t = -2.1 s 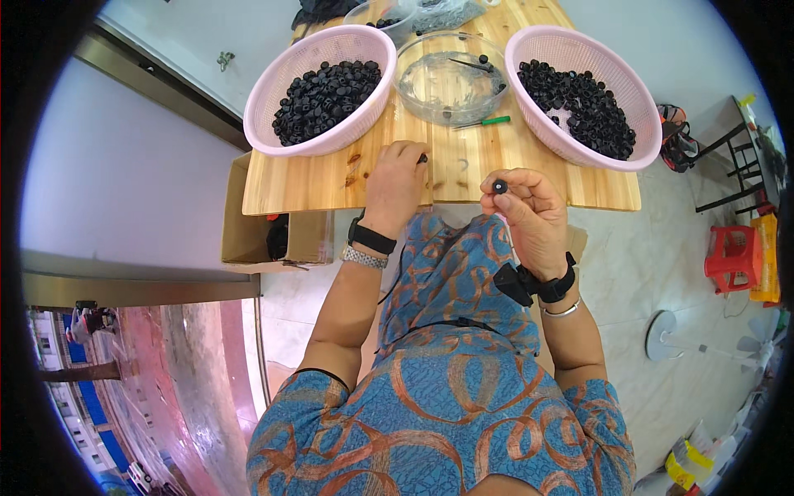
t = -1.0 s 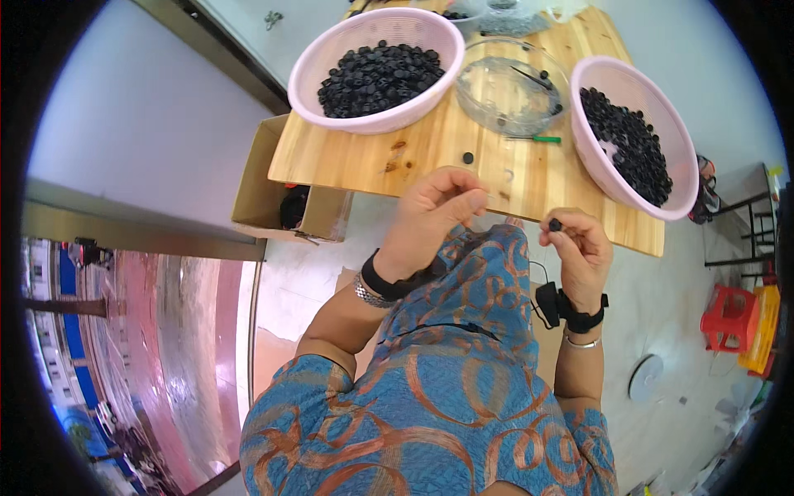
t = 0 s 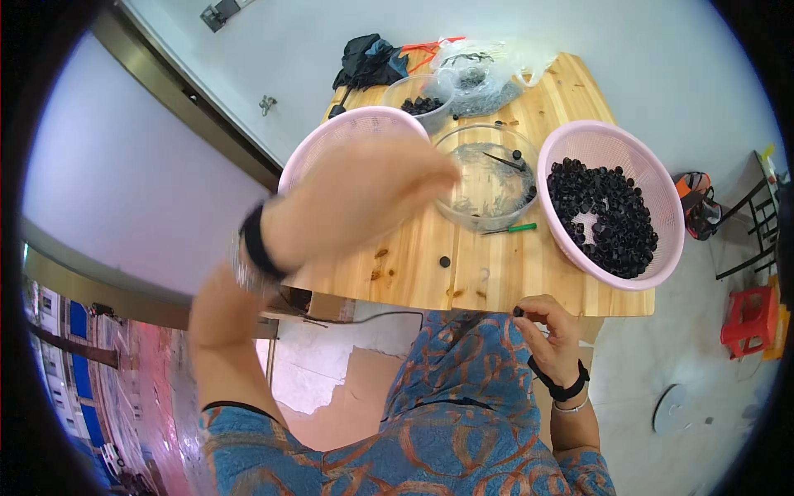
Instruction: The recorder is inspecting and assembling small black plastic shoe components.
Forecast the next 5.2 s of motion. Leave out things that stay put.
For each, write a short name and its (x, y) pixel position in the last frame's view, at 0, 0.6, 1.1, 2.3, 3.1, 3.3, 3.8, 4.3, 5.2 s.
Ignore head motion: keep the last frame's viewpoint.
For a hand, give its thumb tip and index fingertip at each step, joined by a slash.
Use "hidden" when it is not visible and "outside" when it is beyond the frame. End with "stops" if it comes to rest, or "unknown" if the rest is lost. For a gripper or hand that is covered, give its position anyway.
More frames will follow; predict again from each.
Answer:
small black plastic insert: (517, 311) (525, 316) (532, 320) (511, 317) (518, 327) (523, 318) (530, 315) (553, 325) (528, 322)
left hand: (437, 192)/(442, 177) (482, 162)/(481, 158) (481, 152)/(479, 146) (493, 328)/(495, 308) (506, 333)/(516, 308) (461, 294)/(461, 270) (450, 267)/(447, 245) (518, 339)/(529, 317) (433, 258)/(437, 240)
right hand: (518, 323)/(523, 308) (526, 327)/(530, 313) (530, 331)/(536, 316) (515, 330)/(515, 309) (520, 337)/(523, 319) (525, 328)/(525, 312) (531, 326)/(531, 308) (562, 331)/(547, 319) (531, 330)/(527, 316)

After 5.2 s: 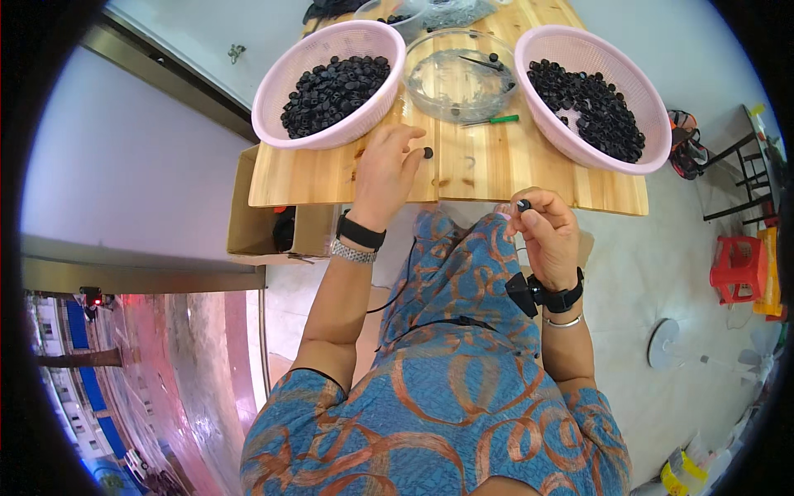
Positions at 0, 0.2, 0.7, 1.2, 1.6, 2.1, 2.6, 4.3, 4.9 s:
small black plastic insert: (524, 206) (515, 204) (505, 199) (497, 203) (499, 206) (500, 207) (501, 207) (500, 212) (506, 206)
round black plastic cap: (427, 153) (427, 153) (480, 189) (480, 192) (490, 199) stops
left hand: (418, 151)/(421, 133) (425, 157)/(429, 140) (469, 201)/(475, 177) (464, 196)/(478, 176) (474, 206)/(487, 184) (481, 209)/(489, 186) (476, 207)/(486, 186) (468, 201)/(484, 183) (470, 201)/(485, 184)
right hand: (528, 215)/(523, 200) (518, 212)/(514, 198) (505, 212)/(508, 194) (501, 217)/(510, 201) (503, 220)/(515, 211) unknown

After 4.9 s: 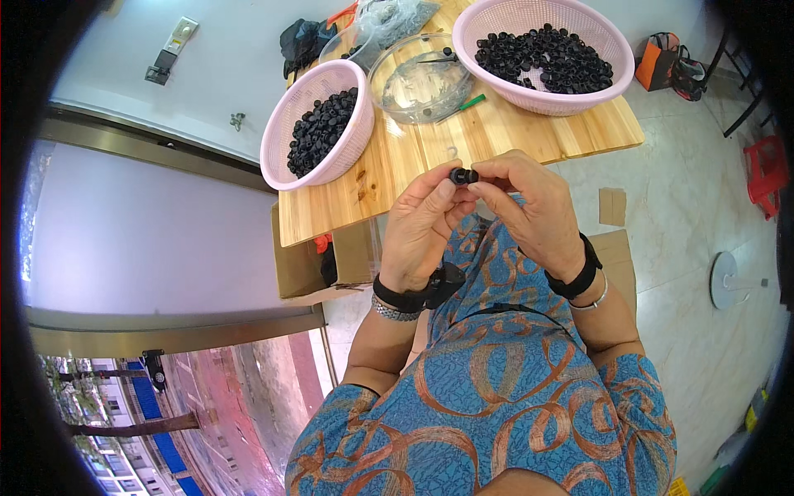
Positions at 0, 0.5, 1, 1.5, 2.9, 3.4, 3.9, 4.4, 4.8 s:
small black plastic insert: (471, 176) (471, 178) (466, 181) (456, 184) (437, 165) hidden hidden hidden hidden
round black plastic cap: (458, 176) (461, 177) (459, 178) (452, 183) (433, 165) hidden hidden hidden hidden
left hand: (443, 183)/(455, 164) (448, 186)/(457, 164) (449, 190)/(456, 169) (441, 184)/(456, 170) (417, 165)/(430, 146) (275, 118)/(279, 105) (339, 48)/(343, 47) (352, 54)/(354, 52) (359, 45)/(363, 46)
right hand: (481, 190)/(485, 174) (481, 191)/(487, 175) (479, 191)/(481, 177) (466, 193)/(465, 177) (446, 180)/(437, 148) (492, 171)/(489, 149) (505, 186)/(501, 167) (535, 186)/(533, 165) (528, 190)/(525, 172)

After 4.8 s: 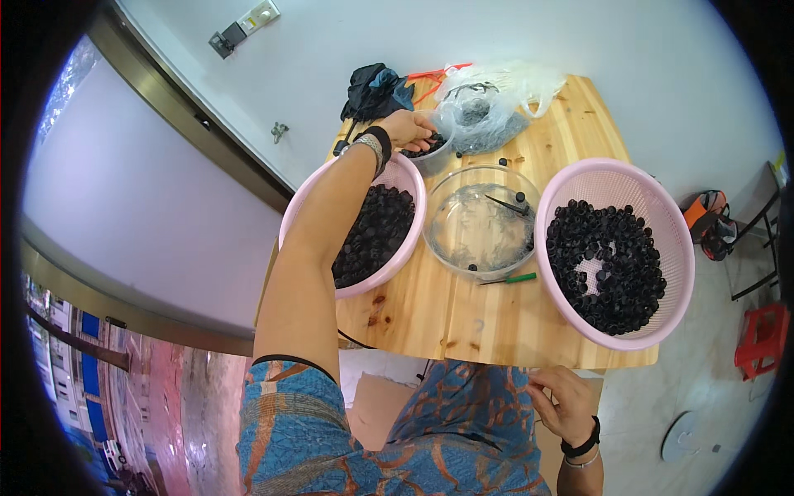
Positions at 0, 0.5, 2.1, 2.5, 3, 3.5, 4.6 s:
small black plastic insert: hidden hidden hidden (475, 314) (437, 352) (449, 385) (428, 343)
left hand: (429, 133)/(433, 134) (420, 155)/(416, 148) (437, 121)/(443, 142) (476, 304)/(475, 316) (428, 356)/(437, 343) (440, 389)/(448, 378) (420, 352)/(428, 334)
right hand: (530, 390)/(536, 376) (523, 390)/(528, 378) (518, 385)/(523, 373) (482, 347)/(486, 316) (460, 322)/(462, 299) (495, 259)/(504, 245) (474, 297)/(467, 280)

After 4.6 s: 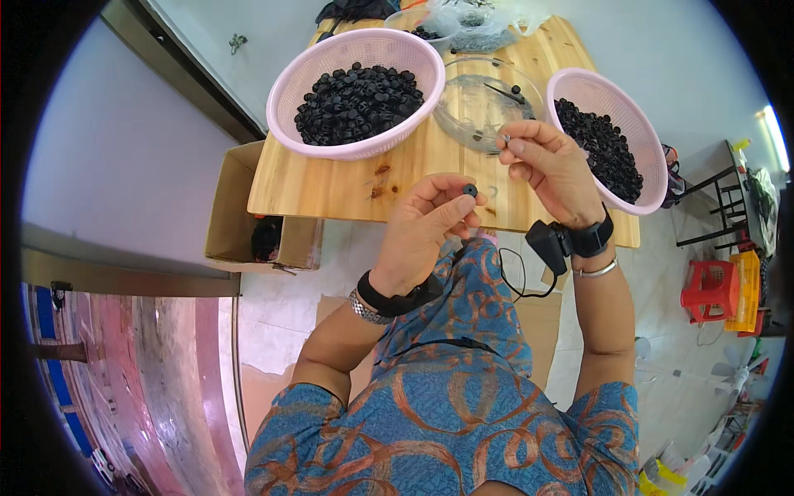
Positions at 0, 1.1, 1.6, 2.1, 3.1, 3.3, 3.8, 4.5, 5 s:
small black plastic insert: (470, 191) (466, 166) (487, 109) (496, 149) (517, 180) (521, 193) (541, 227) (543, 178) (518, 206)
round black plastic cap: hidden hidden hidden hidden hidden hidden hidden (566, 195) (527, 224)
tiny metal spring clip: (506, 140) (496, 80) (502, 66) (506, 152) (518, 177) (523, 191) (543, 225) (543, 176) (520, 204)
left hand: (463, 201)/(467, 183) (457, 175)/(463, 162) (481, 116)/(485, 107) (493, 161)/(487, 139) (505, 185)/(514, 173) (512, 196)/(519, 186) (534, 228)/(539, 219) (529, 184)/(537, 171) (511, 213)/(517, 196)
right hand: (517, 142)/(505, 129) (502, 78)/(507, 82) (511, 68)/(508, 70) (520, 161)/(518, 152) (603, 186)/(603, 177) (635, 188)/(635, 178) (601, 166)/(601, 162) (580, 195)/(575, 183) (540, 229)/(544, 216)

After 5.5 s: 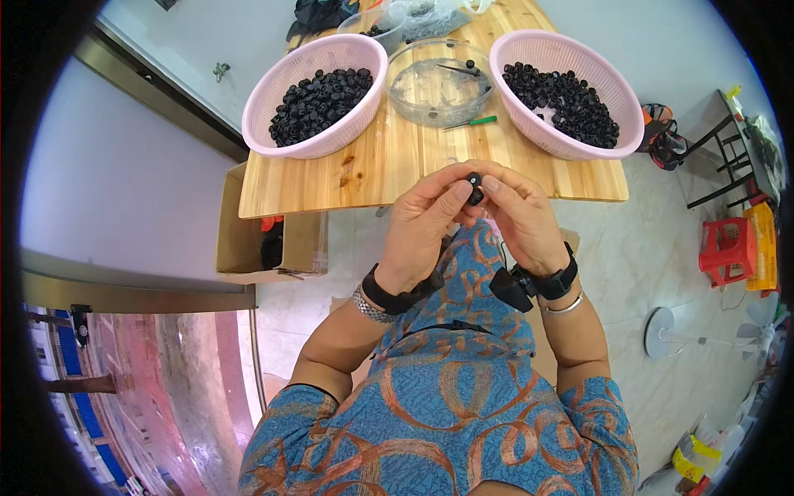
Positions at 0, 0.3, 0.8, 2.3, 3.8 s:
small black plastic insert: (474, 180) (471, 182) (470, 188) (496, 195) (469, 195)
round black plastic cap: (475, 196) (467, 199) (461, 206) (473, 195) (448, 190)
tiny metal spring clip: (474, 180) (471, 182) (470, 188) (494, 195) hidden
left hand: (460, 187)/(470, 167) (461, 190)/(469, 170) (459, 197)/(464, 179) (472, 204)/(470, 181) (430, 190)/(450, 175)
right hand: (490, 180)/(468, 168) (484, 185)/(465, 173) (488, 186)/(468, 186) (508, 197)/(496, 189) (469, 209)/(480, 191)

